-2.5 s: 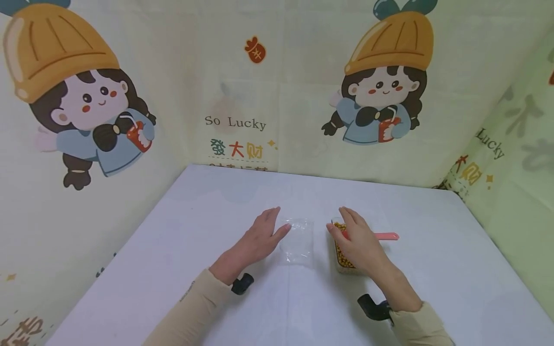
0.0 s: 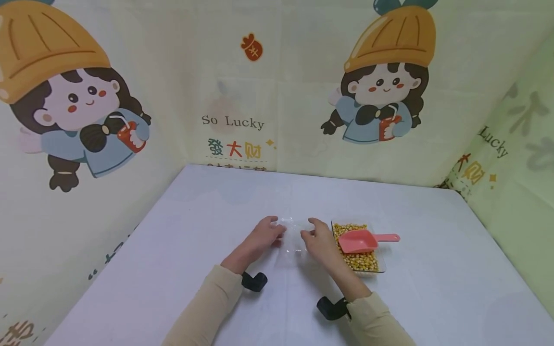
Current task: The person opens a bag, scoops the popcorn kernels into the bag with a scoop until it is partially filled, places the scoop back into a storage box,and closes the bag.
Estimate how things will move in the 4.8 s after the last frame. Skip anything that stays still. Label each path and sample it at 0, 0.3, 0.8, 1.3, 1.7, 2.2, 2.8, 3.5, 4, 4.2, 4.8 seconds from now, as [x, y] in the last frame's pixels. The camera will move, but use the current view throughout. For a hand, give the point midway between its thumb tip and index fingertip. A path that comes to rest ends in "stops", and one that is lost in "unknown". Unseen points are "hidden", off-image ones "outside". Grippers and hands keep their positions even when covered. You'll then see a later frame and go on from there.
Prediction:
clear plastic zip bag: [294, 239] [295, 238] [294, 233] [296, 236] [299, 242] [302, 230] [302, 228] [298, 234] [301, 231] stops
left hand: [281, 225] [289, 225] [291, 223] [295, 217] [298, 217] [294, 216] [300, 218] [305, 229] [304, 226] stops
right hand: [306, 227] [306, 226] [310, 218] [311, 214] [308, 215] [315, 210] [306, 214] [305, 216] stops

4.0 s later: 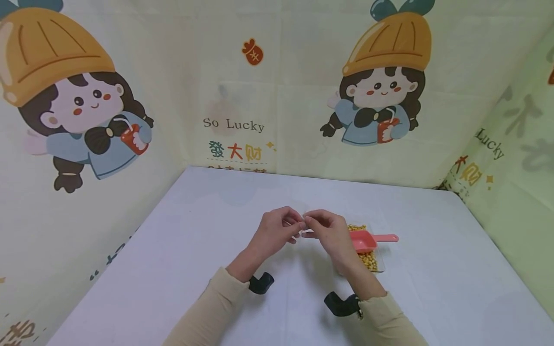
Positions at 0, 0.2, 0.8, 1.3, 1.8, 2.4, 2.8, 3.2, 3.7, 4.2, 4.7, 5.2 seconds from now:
left hand: [304, 226] [304, 225] [306, 224] [307, 223] [306, 225] [303, 226] [305, 226] [299, 223] [293, 221] [317, 231] stops
right hand: [305, 218] [306, 219] [307, 220] [304, 222] [305, 225] [309, 227] [308, 223] [313, 224] [321, 224] [320, 225] [317, 227] [316, 229]

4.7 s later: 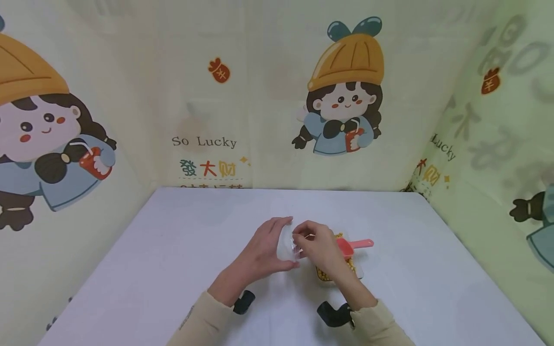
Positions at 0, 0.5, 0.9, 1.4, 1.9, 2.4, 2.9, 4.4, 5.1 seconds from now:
pink plastic scoop: [346, 248] [346, 248] [346, 248] [346, 248] [346, 248] [346, 248] [346, 248] [335, 253] [335, 253]
right hand: [293, 237] [292, 239] [295, 238] [295, 238] [298, 240] [318, 232] [344, 224] [365, 241] [365, 239]

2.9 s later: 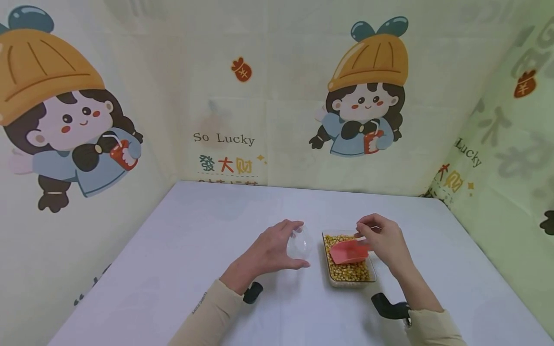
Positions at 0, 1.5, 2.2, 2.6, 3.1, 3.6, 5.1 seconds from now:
pink plastic scoop: [351, 252] [352, 252] [353, 252] [353, 252] [353, 249] [362, 248] [359, 251]
right hand: [360, 226] [381, 244] [381, 242] [380, 241] [382, 237] [390, 235] [384, 240]

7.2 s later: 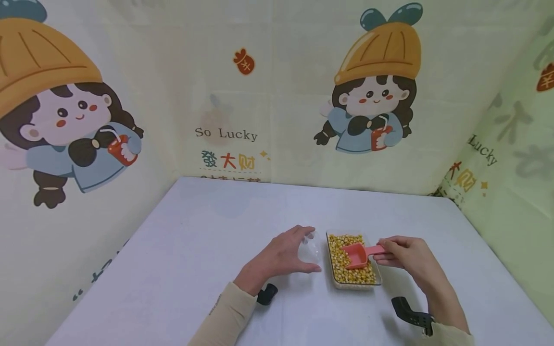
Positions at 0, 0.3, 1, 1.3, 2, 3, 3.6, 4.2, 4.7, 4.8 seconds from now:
pink plastic scoop: [361, 255] [362, 254] [363, 251] [364, 250] [361, 247] [345, 248] [343, 248] [345, 246] [355, 245] [358, 245]
left hand: [319, 252] [319, 252] [321, 253] [324, 256] stops
right hand: [381, 243] [384, 242] [393, 241] [394, 240] [391, 235] [374, 233] [372, 234] [374, 233] [386, 232] [388, 232]

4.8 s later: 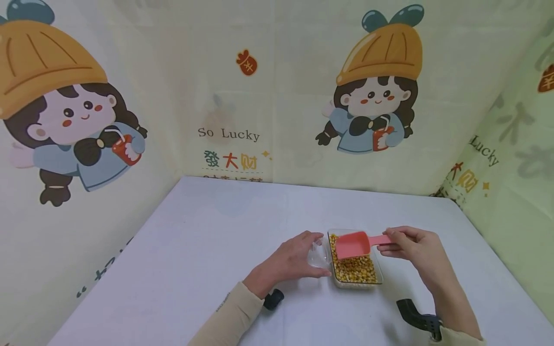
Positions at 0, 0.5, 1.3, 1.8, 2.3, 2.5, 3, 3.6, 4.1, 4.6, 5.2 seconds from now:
pink plastic scoop: [358, 244] [366, 246] [368, 250] [364, 252] [363, 252] [361, 252] [357, 253] [360, 253] [363, 254] stops
right hand: [388, 232] [397, 233] [394, 238] [388, 241] [387, 241] [385, 241] [378, 243] [383, 243] [389, 243] [393, 244] [398, 243]

